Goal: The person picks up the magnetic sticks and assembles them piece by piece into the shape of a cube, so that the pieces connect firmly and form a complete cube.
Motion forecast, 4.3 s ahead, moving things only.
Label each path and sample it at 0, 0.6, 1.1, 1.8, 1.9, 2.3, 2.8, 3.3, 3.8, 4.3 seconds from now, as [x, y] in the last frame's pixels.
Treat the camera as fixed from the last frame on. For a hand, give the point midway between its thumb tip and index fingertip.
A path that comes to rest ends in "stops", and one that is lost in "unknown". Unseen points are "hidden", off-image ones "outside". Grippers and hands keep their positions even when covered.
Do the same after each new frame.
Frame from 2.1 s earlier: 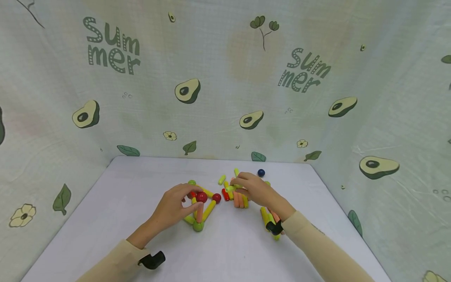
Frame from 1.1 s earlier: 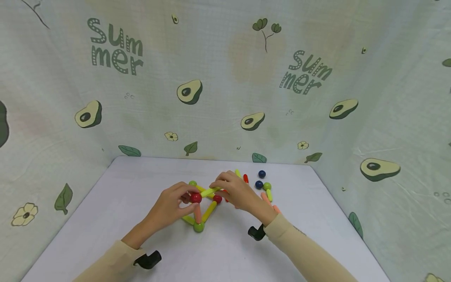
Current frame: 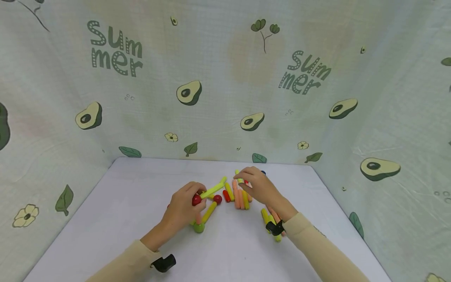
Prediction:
dark blue magnetic ball: hidden [259, 185] [259, 186] [249, 183] [245, 183] [231, 180] [222, 182] stops
left hand: [206, 199] [199, 199] [199, 198] [201, 198] [201, 198] [202, 198] [202, 198] [207, 194] [215, 189] [215, 189]
right hand: [238, 185] [263, 187] [258, 188] [248, 186] [245, 185] [232, 183] [222, 185] [222, 185] [221, 184] [238, 188]

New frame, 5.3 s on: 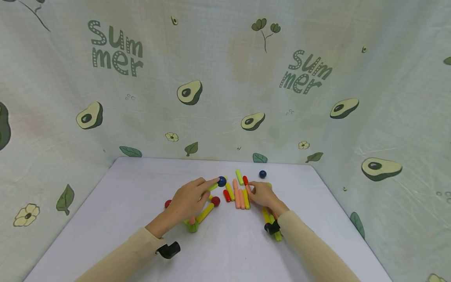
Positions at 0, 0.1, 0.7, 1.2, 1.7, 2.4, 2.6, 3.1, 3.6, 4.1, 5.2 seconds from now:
magnetic stick-and-ball frame: [198, 214] [198, 214] [198, 214] [198, 213] [198, 214] [198, 214] [199, 214] [199, 214] [200, 208] [202, 202] [202, 202]
long pink magnetic stick: [249, 190] [249, 192] [251, 193] [252, 194] [236, 192] [222, 191] [219, 191] [217, 193] [218, 195] stops
left hand: [215, 189] [215, 189] [215, 189] [216, 189] [216, 189] [215, 188] [215, 188] [213, 191] [202, 199] [196, 194] [193, 196]
right hand: [250, 191] [250, 192] [250, 194] [251, 193] [237, 193] [221, 193] [217, 193] [216, 198] [217, 202] [219, 204] [247, 185]

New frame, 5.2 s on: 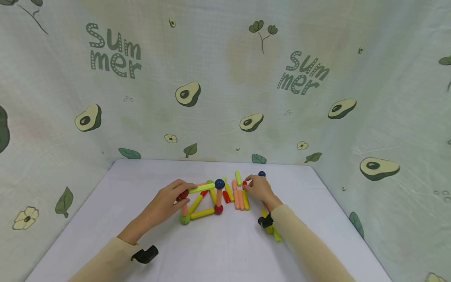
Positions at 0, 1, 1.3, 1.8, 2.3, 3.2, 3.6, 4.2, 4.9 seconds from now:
short red magnetic stick: [245, 184] [248, 186] [239, 190] [212, 200] [195, 199] stops
right hand: [246, 186] [251, 190] [240, 195] [213, 205] [195, 203] [221, 201] [247, 197] [248, 200] [243, 200]

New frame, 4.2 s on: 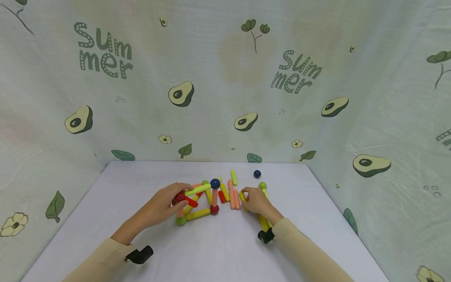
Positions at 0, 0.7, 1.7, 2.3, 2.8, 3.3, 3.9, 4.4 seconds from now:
long yellow magnetic stick: [244, 201] [239, 198] [214, 210] [206, 211] [212, 205] [216, 207] [211, 206] [209, 207]
right hand: [243, 200] [238, 200] [213, 212] [206, 214] [211, 211] [213, 212] [209, 209] [206, 210]

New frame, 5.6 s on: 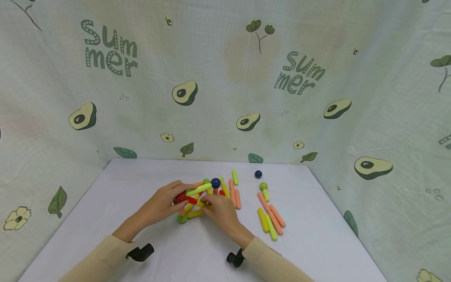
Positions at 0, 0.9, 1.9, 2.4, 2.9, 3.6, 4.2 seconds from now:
long lime magnetic stick: [199, 189] [200, 189] [199, 188] [199, 191] hidden hidden [181, 175]
dark blue magnetic ball: [216, 183] [217, 183] [213, 192] [208, 194] [208, 195] [197, 198] [184, 193]
long pink magnetic stick: [215, 192] [216, 197] [211, 206] [208, 207] [207, 209] [198, 211] [185, 207]
short red magnetic stick: [191, 200] [191, 199] [187, 191] hidden hidden hidden hidden
short red magnetic stick: hidden hidden [222, 197] [223, 201] [223, 204] [223, 214] [214, 219]
long yellow magnetic stick: [225, 190] [225, 190] [225, 190] [225, 190] hidden hidden [229, 224]
left hand: [192, 198] [191, 198] [191, 191] [204, 199] [207, 201] [198, 201] [187, 195]
right hand: [200, 207] [215, 207] [209, 218] [209, 215] [216, 196] [216, 205] [212, 209]

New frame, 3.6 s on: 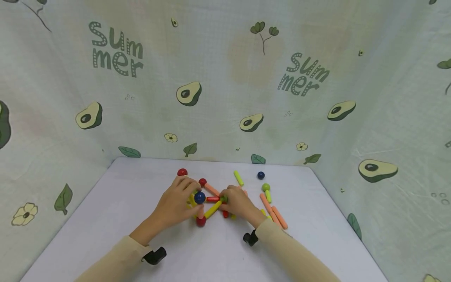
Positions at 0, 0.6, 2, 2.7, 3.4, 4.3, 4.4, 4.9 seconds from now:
dark blue magnetic ball: [199, 197] [187, 192] stops
long pink magnetic stick: [201, 211] [188, 206] stops
long pink magnetic stick: [242, 199] [242, 199] [247, 200] [245, 190] [209, 188] [205, 189] stops
short red magnetic stick: [225, 214] [216, 219] stops
left hand: [201, 201] [190, 195] [188, 196] [189, 196] [189, 197] [195, 193] stops
right hand: [219, 205] [214, 210] [250, 200] [244, 193] [211, 194] [204, 194] [208, 193] [251, 183]

